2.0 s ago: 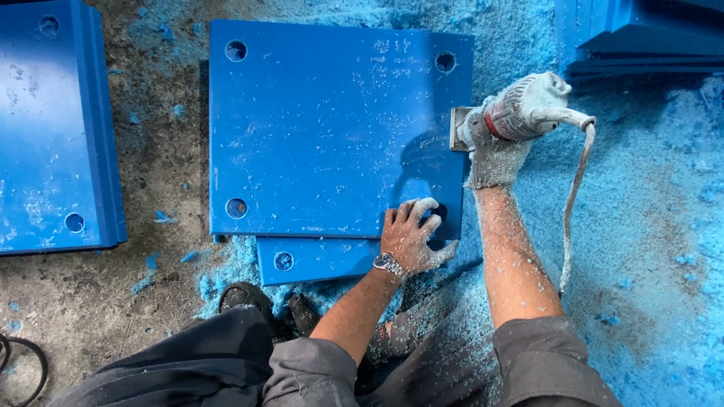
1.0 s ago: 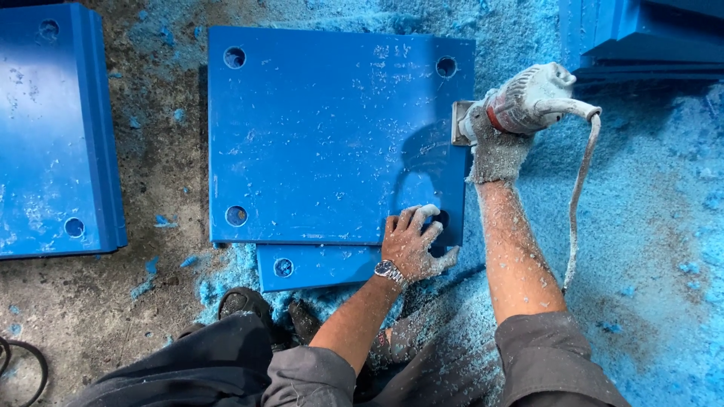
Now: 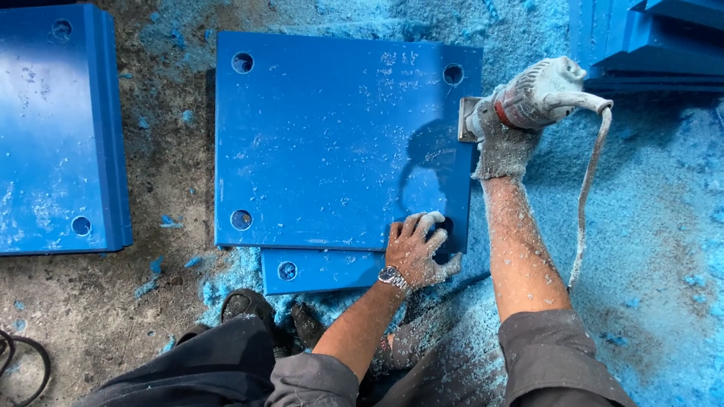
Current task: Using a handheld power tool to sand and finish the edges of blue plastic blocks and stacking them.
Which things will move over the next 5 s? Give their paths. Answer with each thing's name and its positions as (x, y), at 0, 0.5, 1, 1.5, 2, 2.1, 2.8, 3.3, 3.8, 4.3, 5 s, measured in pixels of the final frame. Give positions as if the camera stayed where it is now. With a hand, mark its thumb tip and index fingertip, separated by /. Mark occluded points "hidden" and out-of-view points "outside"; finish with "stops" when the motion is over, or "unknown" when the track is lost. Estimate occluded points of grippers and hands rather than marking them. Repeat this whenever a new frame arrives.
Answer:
corded handheld trim router: (526, 102) (524, 98) (512, 154) (510, 199) (516, 204) (517, 209) (522, 203) (525, 196) (528, 190) (529, 184) (530, 174)
blue plastic plate with four corner holes: (345, 141) (345, 144) (338, 182) (336, 199) (339, 217) stops
left hand: (456, 259)/(442, 238) (456, 262)/(443, 238) (434, 300)/(439, 271) (417, 237)/(423, 216) (425, 145)/(419, 122) stops
right hand: (483, 112)/(523, 94) (483, 108)/(520, 90) (474, 159)/(503, 140) (472, 202)/(504, 185) (475, 208)/(508, 192) (476, 211)/(509, 192) (477, 205)/(506, 190) (483, 201)/(518, 181) (483, 197)/(518, 176) (487, 190)/(521, 169) (489, 181)/(522, 161)

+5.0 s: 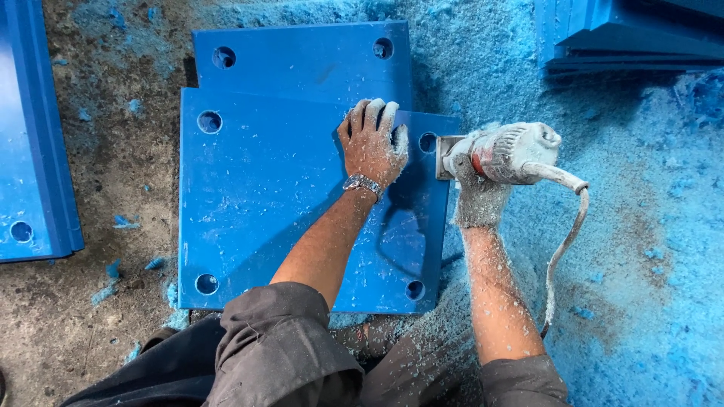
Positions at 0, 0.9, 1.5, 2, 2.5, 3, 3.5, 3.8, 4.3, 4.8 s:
corded handheld trim router: (500, 155) (503, 141) (503, 131) (503, 123) (506, 118) (505, 111) (505, 105) (507, 102) (506, 98) (503, 114)
right hand: (461, 163)/(492, 142) (461, 153)/(494, 130) (461, 142)/(493, 120) (460, 135)/(491, 115) (462, 131)/(500, 109) (464, 125)/(503, 103) (464, 116)/(497, 95) (467, 113)/(502, 95) (466, 108)/(502, 89) (462, 119)/(492, 99)

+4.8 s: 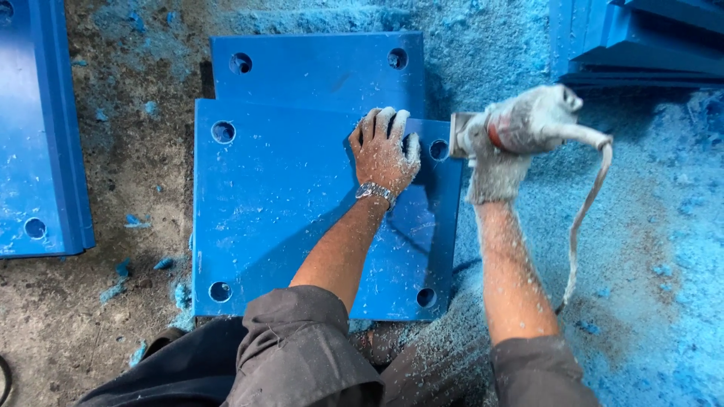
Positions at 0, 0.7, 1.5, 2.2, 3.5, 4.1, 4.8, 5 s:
corded handheld trim router: (517, 124) (522, 107) (587, 253) (498, 255) (473, 252) (477, 251) (483, 250) (483, 248)
blue plastic plate with four corner holes: (327, 216) (324, 212) (326, 175) (355, 120) (361, 134) (356, 132) stops
left hand: (412, 138)/(403, 113) (413, 142)/(409, 115) (439, 231)/(453, 187) (407, 245)/(424, 220) (432, 274)/(438, 236) (430, 270)/(429, 225) (438, 275)/(428, 231) (437, 275)/(426, 232)
right hand: (476, 127)/(506, 109) (479, 108)/(498, 101) (565, 249)/(594, 229) (503, 262)/(512, 237) (459, 256)/(461, 237) (496, 256)/(485, 236) (477, 258)/(481, 237) (466, 258)/(479, 235)

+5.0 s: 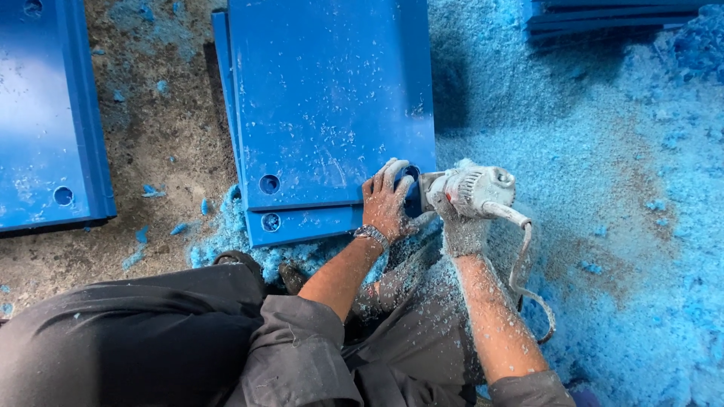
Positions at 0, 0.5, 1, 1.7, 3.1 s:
corded handheld trim router: (469, 191) (470, 189) (469, 180) (467, 172) (467, 156)
right hand: (453, 201)/(466, 180) (467, 194)/(470, 177) (440, 190)/(457, 171) (432, 181)/(459, 159) (453, 164)/(468, 143)

